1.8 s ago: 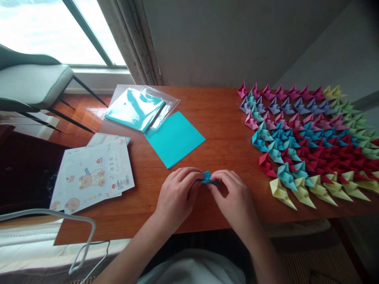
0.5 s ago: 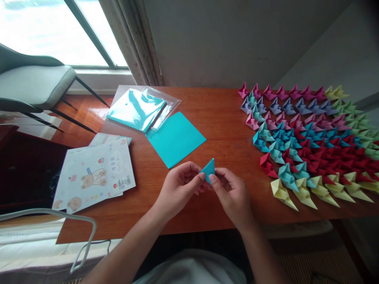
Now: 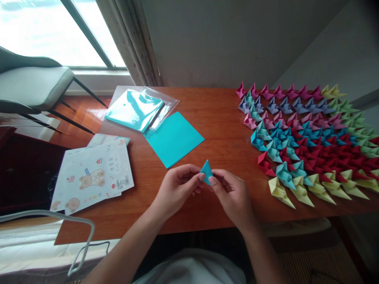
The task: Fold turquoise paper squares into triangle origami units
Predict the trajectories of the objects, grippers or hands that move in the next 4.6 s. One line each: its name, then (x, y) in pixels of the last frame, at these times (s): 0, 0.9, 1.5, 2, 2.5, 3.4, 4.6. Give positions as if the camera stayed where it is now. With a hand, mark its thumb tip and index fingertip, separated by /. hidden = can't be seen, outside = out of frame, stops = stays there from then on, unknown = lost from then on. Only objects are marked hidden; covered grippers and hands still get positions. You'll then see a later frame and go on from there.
small folded turquoise origami paper: (207, 172) (204, 170) (204, 171) (204, 170) (209, 177) (214, 187) (209, 177)
left hand: (209, 174)/(205, 179) (207, 173)/(205, 177) (206, 172)/(204, 177) (207, 173)/(203, 179) (210, 180)/(206, 186) (213, 187)/(210, 195) (208, 173)/(206, 182)

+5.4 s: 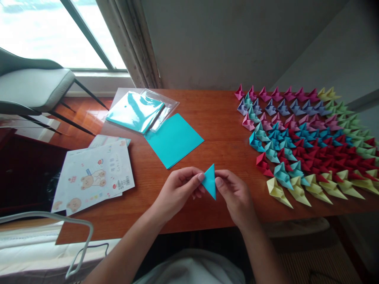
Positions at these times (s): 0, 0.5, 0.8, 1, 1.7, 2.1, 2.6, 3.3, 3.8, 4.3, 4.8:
small folded turquoise origami paper: (210, 181) (212, 180) (212, 181) (212, 180) (205, 180) (204, 180) (205, 174) (211, 178) (210, 181) (212, 178) (206, 175)
left hand: (208, 175)/(207, 184) (209, 176)/(208, 185) (207, 179)/(211, 179) (207, 182)/(210, 170) (201, 181)/(208, 173) (202, 175)/(206, 172) (209, 182)/(205, 166) (210, 180)/(206, 176) (210, 180)/(209, 179) (210, 178)/(209, 182) (214, 187)/(210, 183)
right hand: (216, 179)/(209, 180) (215, 179)/(210, 178) (212, 182)/(210, 176) (215, 180)/(212, 174) (213, 181)/(207, 173) (212, 182)/(205, 176) (214, 184)/(210, 175) (216, 181)/(215, 174) (214, 179)/(211, 175) (214, 176)/(213, 167) (209, 167)/(205, 161)

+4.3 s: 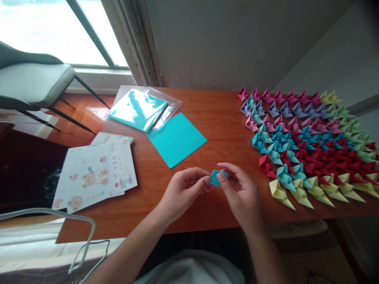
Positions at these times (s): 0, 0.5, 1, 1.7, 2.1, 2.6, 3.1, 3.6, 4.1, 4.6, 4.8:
small folded turquoise origami paper: (216, 178) (210, 175) (206, 170) (207, 170) (205, 171) (206, 173) (206, 173) (207, 173) (204, 173) (207, 174) (203, 167)
left hand: (215, 178)/(214, 182) (219, 187)/(214, 183) (214, 177)/(208, 178) (207, 172)/(203, 174) (202, 168)/(199, 169) (202, 170)/(201, 174) (204, 171)/(202, 174) (205, 172)/(203, 175) (202, 169)/(199, 173) (209, 176)/(208, 177) (205, 170)/(203, 171)
right hand: (219, 176)/(217, 167) (214, 167)/(209, 161) (207, 172)/(207, 170) (209, 171)/(208, 175) (204, 177)/(204, 181) (210, 172)/(201, 171) (210, 172)/(204, 173) (210, 171)/(205, 172) (208, 172)/(206, 170) (212, 171)/(210, 164) (209, 173)/(209, 167)

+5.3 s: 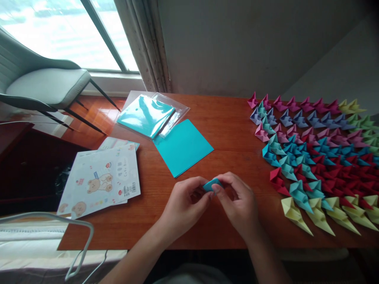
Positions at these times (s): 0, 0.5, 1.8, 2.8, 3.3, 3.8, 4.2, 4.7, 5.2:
left hand: (215, 194)/(212, 197) (217, 194)/(213, 196) (219, 196)/(215, 201) (211, 185)/(211, 193) (204, 185)/(210, 179) (208, 188)/(211, 184) (207, 189)/(210, 189) (205, 192)/(211, 191) (205, 191)/(210, 192)
right hand: (215, 187)/(215, 185) (216, 185)/(215, 187) (218, 185)/(217, 190) (213, 186)/(214, 183) (216, 184)/(214, 179) (218, 188)/(214, 184) (216, 197)/(211, 190) stops

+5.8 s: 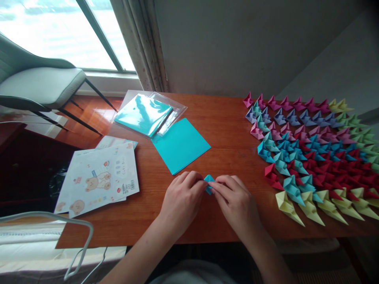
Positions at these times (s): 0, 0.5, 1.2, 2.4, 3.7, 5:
right hand: (214, 188)/(207, 186) (214, 187)/(208, 185) (215, 185)/(212, 186) (214, 189)/(210, 188) (215, 186)/(211, 185) (214, 180)/(216, 184)

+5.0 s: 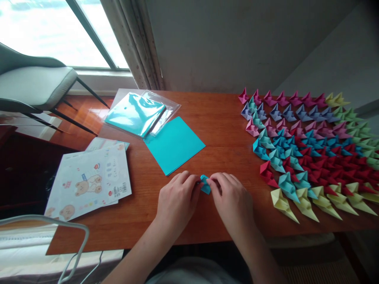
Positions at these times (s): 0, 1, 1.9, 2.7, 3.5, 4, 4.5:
left hand: (200, 182)/(197, 186) (199, 185)/(200, 186) (199, 185)/(198, 188) (202, 181)/(198, 186) (203, 184)/(205, 177) (208, 185)/(207, 177) (209, 186)/(205, 181)
right hand: (208, 180)/(210, 184) (210, 184)/(205, 185) (210, 185)/(207, 188) (211, 182)/(212, 184) (214, 187)/(211, 188) (209, 186)/(208, 179) (210, 186)/(208, 183)

